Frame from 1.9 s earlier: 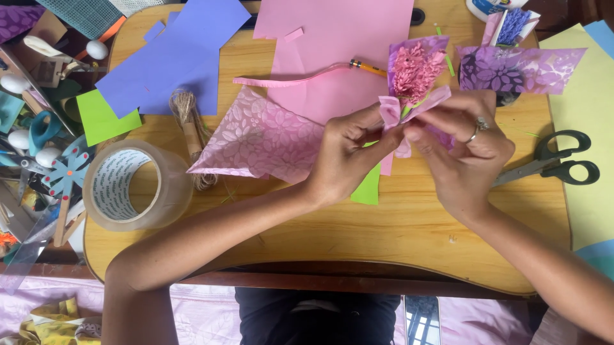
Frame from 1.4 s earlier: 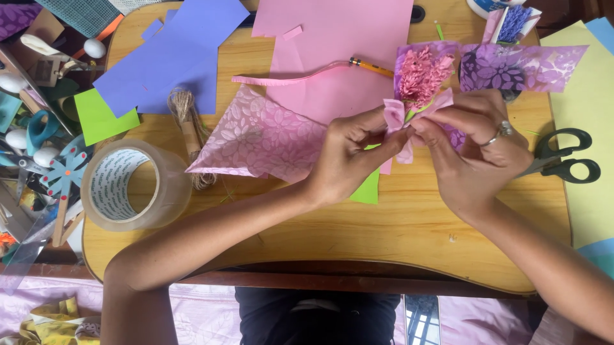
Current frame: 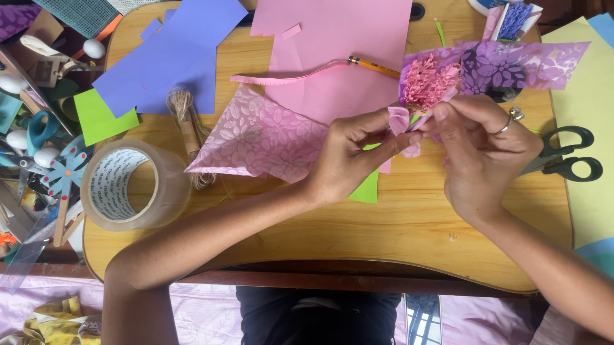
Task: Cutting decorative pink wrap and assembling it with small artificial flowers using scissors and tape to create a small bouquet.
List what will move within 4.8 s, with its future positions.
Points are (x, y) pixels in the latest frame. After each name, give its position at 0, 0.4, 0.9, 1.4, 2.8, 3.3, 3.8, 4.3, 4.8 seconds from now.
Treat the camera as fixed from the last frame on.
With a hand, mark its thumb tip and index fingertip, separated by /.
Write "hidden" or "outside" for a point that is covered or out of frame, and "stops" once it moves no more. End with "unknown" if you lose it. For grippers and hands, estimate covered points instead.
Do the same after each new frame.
small pink flower bouquet: (422, 90) (409, 85) (399, 65) (404, 66) (413, 71) (413, 70) (422, 72) (432, 93) (426, 76)
small pink patterned wrap piece: (430, 109) (423, 104) (428, 81) (428, 80) (423, 93) (432, 94) (427, 108) (430, 127) (431, 102)
left hand: (416, 141)/(418, 142) (406, 135)/(419, 122) (404, 118)/(412, 98) (408, 125)/(417, 100) (403, 123)/(415, 100) (410, 124)/(423, 104) (410, 133)/(424, 114) (416, 150)/(423, 144) (411, 129)/(408, 103)
right hand: (442, 108)/(444, 106) (430, 117)/(427, 108) (409, 120)/(420, 99) (408, 124)/(414, 113) (412, 114)/(424, 99) (419, 107)/(432, 98) (415, 117)/(446, 98) (422, 136)/(428, 121) (427, 114)/(436, 99)

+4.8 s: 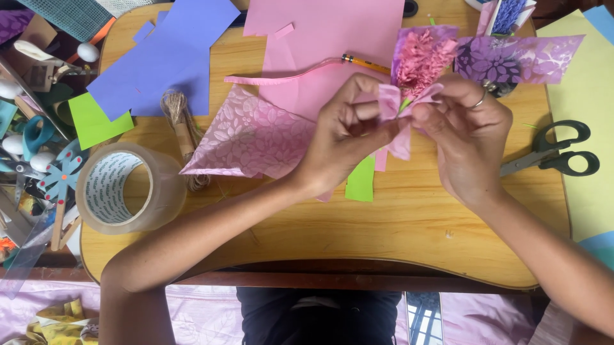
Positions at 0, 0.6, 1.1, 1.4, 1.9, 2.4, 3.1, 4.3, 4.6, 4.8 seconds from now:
small pink flower bouquet: (416, 73) (440, 97) (424, 47) (428, 57) (410, 64) (420, 69) (403, 50) (334, 19) (340, 22) (355, 26)
small pink patterned wrap piece: (422, 100) (417, 126) (413, 97) (418, 101) (415, 104) (427, 103) (391, 98) (359, 21) (367, 26) (375, 40)
left hand: (403, 127)/(398, 100) (382, 114)/(384, 114) (393, 115)/(386, 97) (397, 122)/(389, 103) (398, 121)/(388, 109) (408, 135)/(402, 109) (387, 110)/(391, 92) (340, 43)/(324, 34) (338, 51)/(324, 39) (344, 59)/(334, 42)
right hand: (419, 111)/(427, 96) (392, 124)/(395, 113) (423, 117)/(429, 73) (409, 117)/(422, 99) (409, 112)/(419, 102) (418, 115)/(425, 110) (410, 110)/(408, 103) (413, 104)/(415, 90) (411, 106)/(413, 91) (409, 107)/(412, 90)

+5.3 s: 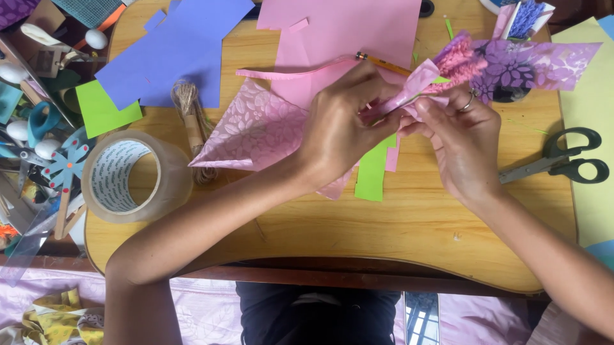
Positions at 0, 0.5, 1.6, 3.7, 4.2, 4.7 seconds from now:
small pink flower bouquet: (441, 75) (423, 73) (392, 94) stops
small pink patterned wrap piece: (422, 107) (424, 103) hidden (409, 173) stops
roll of clear tape: (136, 176) (136, 176) (136, 176) (113, 164) (159, 260) (339, 253)
black-handled scissors: (555, 162) (555, 162) (555, 162) (555, 162) (555, 162) (569, 202)
left hand: (404, 111)/(398, 103) (399, 111)/(400, 95) (405, 195)/(411, 189) (136, 206)/(158, 198) (128, 209)/(143, 197) (343, 214)/(341, 212)
right hand: (421, 107)/(425, 107) (417, 135)/(443, 106) (421, 174)/(419, 176) unknown

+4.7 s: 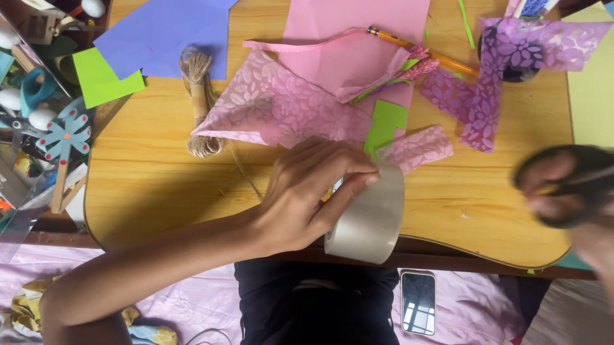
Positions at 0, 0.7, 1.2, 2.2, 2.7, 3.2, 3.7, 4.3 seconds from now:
roll of clear tape: (366, 213) (357, 178) (352, 149) (351, 98) (354, 89) (355, 88) (356, 97) (356, 95)
black-handled scissors: (571, 184) (444, 123) (484, 85) (454, 150) (452, 137) (452, 139) (456, 142) (450, 137)
left hand: (368, 176)/(365, 175) (347, 144)/(360, 137) (356, 99)/(366, 87) (365, 109)/(360, 45) (371, 110)/(366, 41) (371, 113)/(367, 41) (370, 121)/(368, 51) (371, 121)/(369, 50)
right hand: (506, 218)/(527, 171) (367, 143)/(387, 133) (415, 122)/(419, 91) (479, 188)/(480, 148) (484, 172)/(464, 116) (490, 172)/(461, 121) (493, 171)/(469, 127) (488, 175)/(463, 119)

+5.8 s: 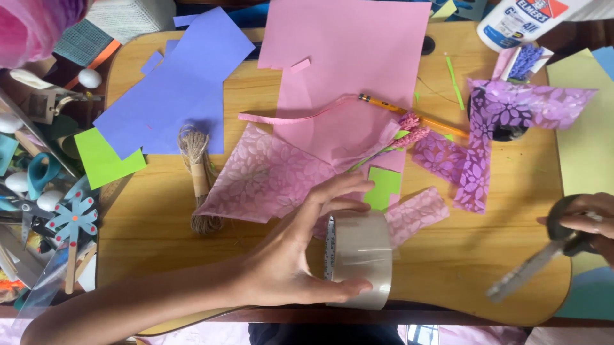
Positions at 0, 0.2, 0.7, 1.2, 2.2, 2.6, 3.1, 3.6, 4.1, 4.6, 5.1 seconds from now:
small pink patterned wrap piece: (417, 215) (417, 215) (417, 215) (417, 215) (412, 195) (457, 145) (464, 138) (456, 127) (445, 143) (456, 117) (486, 106)
roll of clear tape: (359, 259) (361, 260) (358, 260) (352, 294) (344, 294) stops
black-handled scissors: (552, 249) (529, 236) (540, 250) stops
left hand: (364, 289)/(360, 184) (368, 286)/(372, 194) (367, 289)/(376, 199) (341, 336)/(366, 232) (410, 211)/(404, 205) (420, 180)/(420, 168) (438, 181)/(438, 153) (437, 175)/(432, 158) (425, 176)/(427, 163) (427, 159)/(430, 145) (385, 145)/(370, 152)
right hand: (573, 225)/(553, 218) (559, 211)/(539, 196) (396, 213)/(392, 204) (442, 226)/(426, 190) (431, 209)/(432, 152) (469, 166)/(580, 49) (454, 158)/(507, 74) (448, 149)/(497, 79) (471, 128)/(538, 51) (453, 134)/(523, 45) (480, 123)/(544, 44)

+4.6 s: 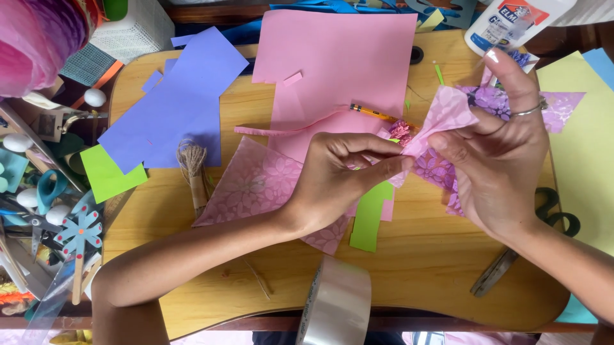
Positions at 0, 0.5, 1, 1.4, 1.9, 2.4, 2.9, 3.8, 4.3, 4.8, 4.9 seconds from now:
small pink flower bouquet: (398, 132) (392, 144) (400, 164) (397, 118) (458, 22) (430, 17) (442, 16) (420, 19) (432, 14) (435, 12) (431, 9)
small pink patterned wrap piece: (434, 127) (465, 114) (486, 121) (491, 119) (495, 29) (472, 30) (483, 36) (461, 63) (473, 64) (479, 53) (479, 53)
left hand: (407, 167)/(410, 154) (371, 154)/(359, 160) (368, 169)/(365, 154) (364, 144)/(365, 146) (455, 99)/(427, 100) (444, 87)/(419, 86) (446, 93)/(425, 79) (433, 85)/(407, 81) (425, 79)/(425, 60) (424, 81)/(425, 66) (421, 77)/(427, 64)
right hand: (433, 142)/(495, 56) (459, 131)/(517, 54) (482, 137)/(539, 68) (488, 134)/(551, 66) (488, 37)/outside (461, 47)/outside (459, 59)/outside (463, 74)/outside (474, 68)/outside (478, 51)/outside (478, 49)/outside

